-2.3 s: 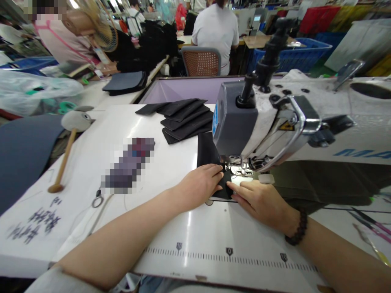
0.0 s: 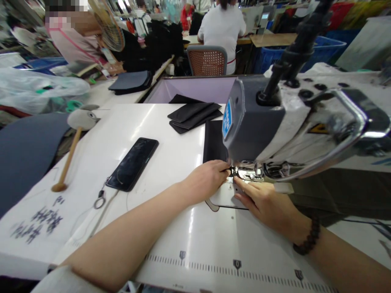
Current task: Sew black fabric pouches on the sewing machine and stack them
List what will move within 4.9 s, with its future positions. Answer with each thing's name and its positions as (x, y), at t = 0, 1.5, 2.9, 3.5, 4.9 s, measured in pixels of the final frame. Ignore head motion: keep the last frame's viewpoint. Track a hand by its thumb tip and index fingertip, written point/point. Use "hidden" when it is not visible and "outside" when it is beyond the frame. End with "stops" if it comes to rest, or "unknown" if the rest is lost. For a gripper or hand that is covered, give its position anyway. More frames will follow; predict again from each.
black fabric pouch: (218, 146) (197, 189) (198, 158) (190, 197) (219, 173)
left hand: (231, 178)/(227, 180) (230, 220)/(231, 214) (227, 180)/(229, 178) (204, 223)/(214, 206) (232, 190)/(231, 174)
right hand: (238, 194)/(234, 180) (243, 223)/(239, 214) (242, 200)/(237, 189) (251, 199)/(246, 193) (244, 211)/(240, 204)

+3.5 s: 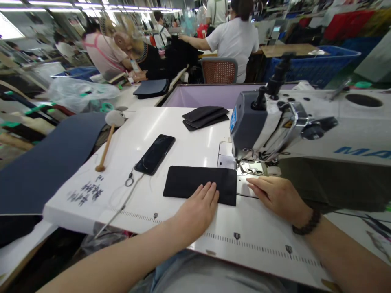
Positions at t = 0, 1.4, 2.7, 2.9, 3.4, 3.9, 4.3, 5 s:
black fabric pouch: (200, 183) (225, 165) (226, 159) (226, 159) (226, 158) (225, 150) (224, 145) (214, 144)
left hand: (211, 204)/(220, 192) (236, 180)/(236, 167) (236, 171)/(233, 168) (236, 170)/(234, 166) (237, 186)/(233, 188) (236, 176)/(234, 178) (234, 170)/(233, 172) (234, 173)/(231, 172)
right hand: (251, 186)/(247, 183) (245, 195)/(242, 191) (243, 188)/(239, 182) (243, 187)/(239, 181) (244, 195)/(241, 192) (241, 187)/(239, 179) (241, 184)/(237, 175) (241, 185)/(238, 175)

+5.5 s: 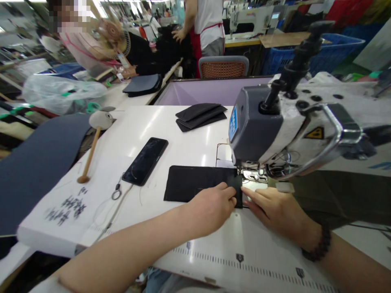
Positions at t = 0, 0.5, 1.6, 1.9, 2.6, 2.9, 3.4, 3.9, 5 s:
black fabric pouch: (203, 183) (219, 147) (209, 192) (209, 191) (208, 188) (207, 180) (204, 163) (204, 161) (193, 210)
left hand: (231, 209)/(228, 209) (232, 179)/(224, 169) (239, 214)/(235, 198) (236, 210)/(239, 203) (234, 214)/(240, 205) (231, 205)/(236, 197) (229, 184)/(234, 180) (231, 176)/(233, 174) (214, 243)/(226, 234)
right hand: (248, 201)/(242, 190) (245, 206)/(240, 198) (250, 205)/(244, 198) (252, 211)/(247, 205) (248, 214)/(248, 211) (246, 209)/(244, 202) (243, 197)/(239, 182) (243, 198)/(240, 183) (249, 208)/(245, 201)

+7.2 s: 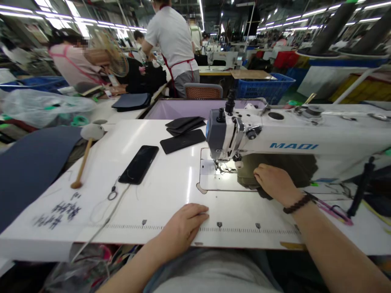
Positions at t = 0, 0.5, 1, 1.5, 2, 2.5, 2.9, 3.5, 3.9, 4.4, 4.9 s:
olive and black fabric piece: (275, 168) (276, 171) (275, 172) (253, 215) (207, 213) (200, 209) (199, 197) (197, 190) (199, 192) stops
left hand: (201, 223)/(212, 219) (200, 225)/(211, 221) (200, 224)/(211, 220) (222, 235)/(232, 229) (175, 224)/(183, 223) (163, 228)/(177, 229) (175, 204)/(181, 202) (171, 194)/(172, 181) (174, 193)/(179, 189) stops
right hand: (257, 174)/(258, 179) (255, 176)/(258, 180) (274, 162)/(272, 166) (247, 252)/(243, 258) (247, 251)/(232, 237) (248, 234)/(232, 231) (234, 210)/(230, 207) (229, 202)/(225, 193) (228, 207)/(226, 195) (228, 205)/(227, 194) (226, 205)/(226, 197)

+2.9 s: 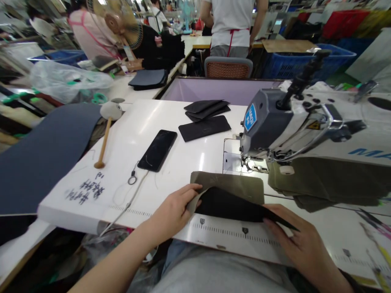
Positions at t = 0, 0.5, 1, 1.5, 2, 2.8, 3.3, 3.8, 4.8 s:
olive and black fabric piece: (229, 201) (227, 194) (229, 195) (230, 194) (230, 194) (225, 191) stops
left hand: (198, 201)/(204, 199) (192, 188)/(193, 173) (195, 187)/(200, 183) (195, 187)/(199, 181) (195, 187)/(199, 181) (197, 183)/(199, 180) stops
right hand: (268, 220)/(261, 215) (260, 208)/(254, 196) (258, 213)/(255, 198) (257, 210)/(255, 196) (255, 210)/(254, 200) (257, 203)/(253, 199) (258, 203)/(254, 199) (258, 202)/(254, 201) (260, 201)/(252, 191)

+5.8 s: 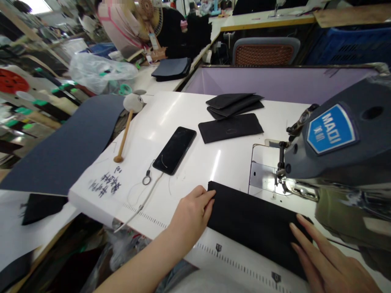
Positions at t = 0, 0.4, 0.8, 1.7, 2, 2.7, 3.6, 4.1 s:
olive and black fabric piece: (258, 222) (253, 222) (252, 219) (250, 216) (261, 182) (265, 173) stops
left hand: (212, 200)/(218, 193) (230, 210)/(240, 203) (258, 226)/(250, 201) (229, 209)/(238, 198) (259, 191)/(263, 176) (275, 197)/(269, 182) (274, 194)/(268, 180) (272, 209)/(266, 209)
right hand: (299, 255)/(292, 226) (294, 246)/(279, 221) (259, 239)/(255, 214) (275, 241)/(271, 213) (290, 234)/(278, 221) (292, 226)/(280, 209) (291, 222)/(281, 207) (292, 229)/(282, 216)

